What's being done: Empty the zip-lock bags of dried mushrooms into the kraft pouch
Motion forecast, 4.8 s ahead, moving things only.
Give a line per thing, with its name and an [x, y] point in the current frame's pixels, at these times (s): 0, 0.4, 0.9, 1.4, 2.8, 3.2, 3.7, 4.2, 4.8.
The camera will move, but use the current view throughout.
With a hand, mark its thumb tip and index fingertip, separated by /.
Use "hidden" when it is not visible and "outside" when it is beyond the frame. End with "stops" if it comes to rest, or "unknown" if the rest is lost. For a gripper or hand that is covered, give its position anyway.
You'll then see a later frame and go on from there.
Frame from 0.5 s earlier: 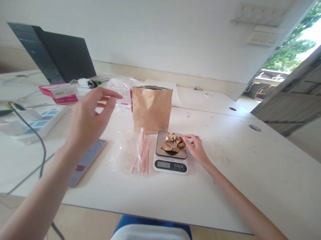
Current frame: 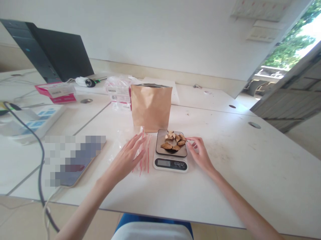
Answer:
clear zip-lock bag with red seal: hidden hidden hidden hidden hidden [143, 138] [145, 136] [145, 138] [149, 142]
stack of empty zip-lock bags: [131, 151] [131, 151] [130, 155] [131, 159] [132, 152] [119, 151] stops
dark dried mushroom strip: hidden hidden hidden hidden hidden hidden hidden [172, 149] [167, 125]
left hand: [144, 150]/[147, 140] [141, 153]/[144, 145] [140, 151]/[143, 150] [142, 165]/[146, 148] [134, 153]/[139, 148] [147, 136]/[150, 126] [137, 134]/[136, 123] [136, 138]/[137, 127] [140, 143]/[140, 129]
right hand: [188, 143]/[185, 140] [193, 142]/[188, 141] [159, 165]/[158, 159] [144, 154]/[138, 154] [152, 124]/[148, 129] [157, 129]/[161, 133] [170, 149]/[169, 143] [172, 153]/[171, 147] [173, 126]/[169, 125]

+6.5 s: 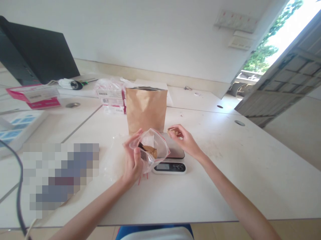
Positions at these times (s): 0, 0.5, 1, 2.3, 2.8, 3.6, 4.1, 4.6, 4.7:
clear zip-lock bag with red seal: [150, 150] [151, 156] [160, 162] [167, 175] [168, 175] [169, 178] [167, 180] [168, 183] [167, 183]
dark dried mushroom strip: [142, 148] [142, 161] [156, 170] [168, 180] [169, 180] [170, 183] [166, 186] [166, 190] [165, 190]
handful of tan dried mushroom slices: [150, 151] [148, 160] [160, 164] [161, 175] [162, 175] [162, 177] [164, 178] [164, 181] [164, 181]
small pale dried mushroom bits: [172, 133] [150, 147] hidden hidden hidden hidden hidden hidden hidden
left hand: [137, 148]/[138, 137] [131, 150]/[135, 141] [143, 172]/[139, 146] [146, 163]/[150, 164] [146, 164]/[148, 165] [153, 168]/[152, 168] [154, 169]/[154, 166] [153, 172]/[156, 170] [156, 173]/[158, 172]
right hand: [169, 132]/[169, 130] [162, 138]/[156, 133] [171, 164]/[173, 154] [192, 162]/[183, 161] [194, 161]/[185, 163] [190, 166]/[188, 167] [183, 169]/[179, 168] [182, 171]/[177, 167] [180, 171]/[175, 169]

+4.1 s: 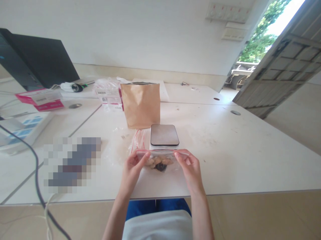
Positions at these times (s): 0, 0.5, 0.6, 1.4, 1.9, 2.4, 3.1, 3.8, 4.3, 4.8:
clear zip-lock bag with red seal: [161, 162] [162, 163] [162, 164] [161, 166] [159, 165] [159, 165] [160, 163] [163, 164] [163, 165] [172, 161]
dark dried mushroom strip: [160, 167] [160, 169] [160, 170] [162, 171] [159, 172] [160, 172] [161, 169] [163, 172] [164, 171] [183, 165]
handful of tan dried mushroom slices: [160, 161] [159, 163] [159, 164] [159, 166] [158, 166] [158, 165] [159, 163] [162, 167] [153, 170] [169, 167]
left hand: [150, 152]/[150, 151] [149, 155]/[152, 154] [151, 156]/[153, 155] [152, 159]/[153, 160] [152, 157]/[154, 161] [155, 158]/[156, 161] [159, 155]/[159, 156] [161, 156]/[161, 157] [150, 149]/[158, 161] [140, 145]/[160, 151]
right hand: [175, 152]/[173, 152] [174, 152]/[171, 151] [172, 152]/[169, 153] [171, 157]/[169, 160] [164, 156]/[163, 156] [165, 156]/[162, 154] [163, 155]/[161, 155] [164, 154]/[163, 157] [186, 149]/[170, 157] [203, 138]/[189, 150]

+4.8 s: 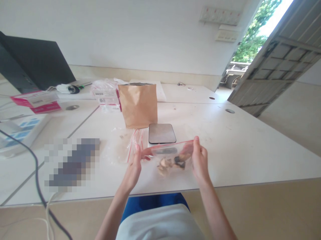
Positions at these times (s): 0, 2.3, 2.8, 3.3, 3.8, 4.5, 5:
kraft paper pouch: [138, 105] hidden [138, 109] [140, 110] [140, 108] [139, 110] [138, 116]
clear zip-lock bag with red seal: [170, 159] [195, 137] stops
handful of tan dried mushroom slices: [167, 165] [185, 130] stops
pale and dark dried mushroom pieces: hidden hidden hidden hidden [164, 99] [159, 128] [159, 128]

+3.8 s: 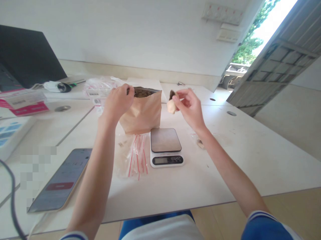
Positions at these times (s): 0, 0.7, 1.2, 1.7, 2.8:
kraft paper pouch: [142, 112] [141, 115] [140, 123] [141, 126] hidden
pale and dark dried mushroom pieces: [172, 103] [166, 137] stops
left hand: [132, 87]/[134, 92] [132, 94]/[134, 98] [132, 111]/[137, 116] [131, 119]/[137, 122] unknown
right hand: [170, 99]/[170, 97] [160, 103]/[151, 106] [145, 120]/[143, 121] [145, 122]/[143, 125] [157, 126]/[151, 115]

